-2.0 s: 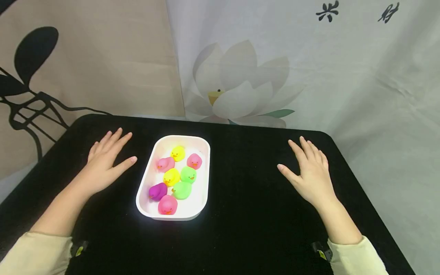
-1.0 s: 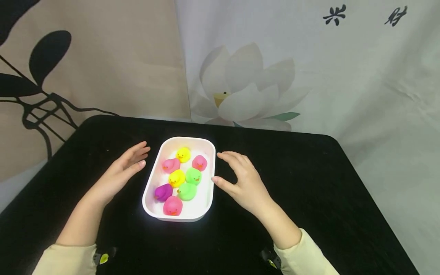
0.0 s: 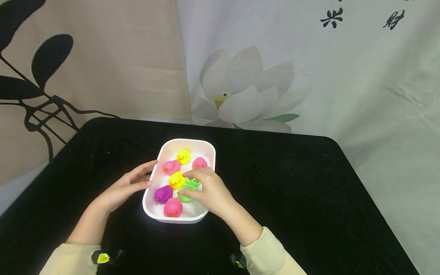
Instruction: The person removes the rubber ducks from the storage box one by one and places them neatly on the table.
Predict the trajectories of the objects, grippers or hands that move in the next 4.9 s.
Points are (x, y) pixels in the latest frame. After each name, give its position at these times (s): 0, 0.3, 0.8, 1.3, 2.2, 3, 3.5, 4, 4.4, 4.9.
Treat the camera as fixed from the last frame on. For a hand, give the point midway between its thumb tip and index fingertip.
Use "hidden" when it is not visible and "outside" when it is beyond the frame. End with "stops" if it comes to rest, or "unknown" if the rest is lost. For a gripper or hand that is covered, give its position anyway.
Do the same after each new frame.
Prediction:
green rubber duck: (186, 195) (186, 195) (186, 193) (186, 191) (188, 185) (202, 168) (216, 159) (226, 154) (229, 155) (230, 159)
right hand: (178, 185) (176, 187) (178, 189) (178, 189) (180, 184) (197, 167) (212, 158) (224, 153) (227, 154) (227, 157)

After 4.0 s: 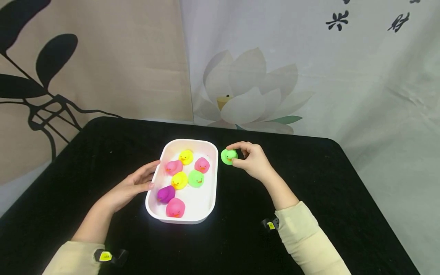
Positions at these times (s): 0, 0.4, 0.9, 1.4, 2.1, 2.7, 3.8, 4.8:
green rubber duck: (229, 157) (232, 158) (232, 161) (232, 164) stops
right hand: (226, 155) (229, 156) (229, 159) (230, 163) (230, 162) (218, 159) (180, 194) (170, 210)

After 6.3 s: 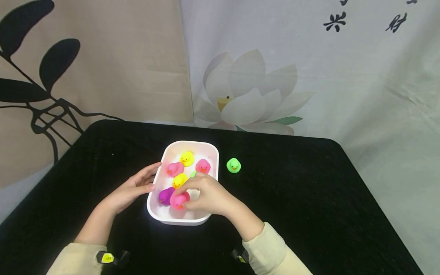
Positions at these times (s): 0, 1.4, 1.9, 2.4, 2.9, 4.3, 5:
pink rubber duck: (179, 200) (221, 172) (237, 167) (247, 164) stops
right hand: (173, 200) (218, 173) (235, 167) (245, 165) (248, 164) (247, 163) (223, 163)

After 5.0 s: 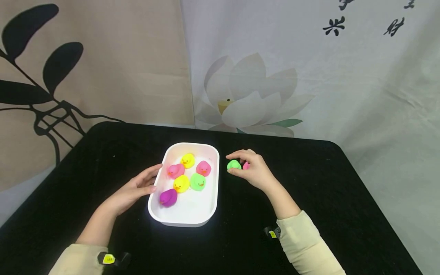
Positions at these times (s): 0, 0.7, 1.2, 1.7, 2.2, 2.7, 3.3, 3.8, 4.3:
green rubber duck: (198, 182) (198, 182) (198, 182) (197, 182) (197, 182) (198, 178) (207, 171) (224, 165) (242, 161)
right hand: (224, 164) (200, 177) (195, 179) (195, 181) (194, 179) (194, 176) (203, 170) (221, 165) (238, 162)

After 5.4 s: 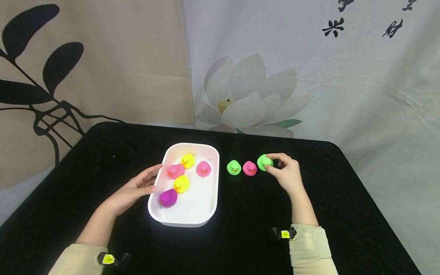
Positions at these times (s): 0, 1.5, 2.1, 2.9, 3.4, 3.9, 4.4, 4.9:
right hand: (262, 161) (263, 168) (263, 165) (246, 157) (225, 165) (195, 180) (179, 188) (168, 193)

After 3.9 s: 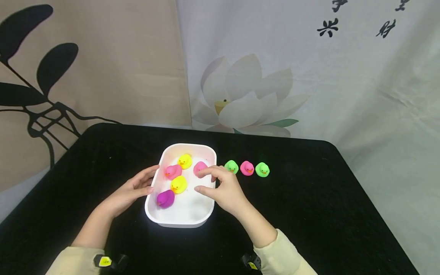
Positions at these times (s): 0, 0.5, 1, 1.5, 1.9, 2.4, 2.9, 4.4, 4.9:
purple rubber duck: (165, 199) (165, 199) (165, 199) (165, 199) (165, 199) (164, 199) (166, 198) (200, 182) (223, 174)
right hand: (192, 180) (176, 189) (165, 194) (159, 196) (158, 199) (157, 199) (158, 199) (198, 182) (221, 174)

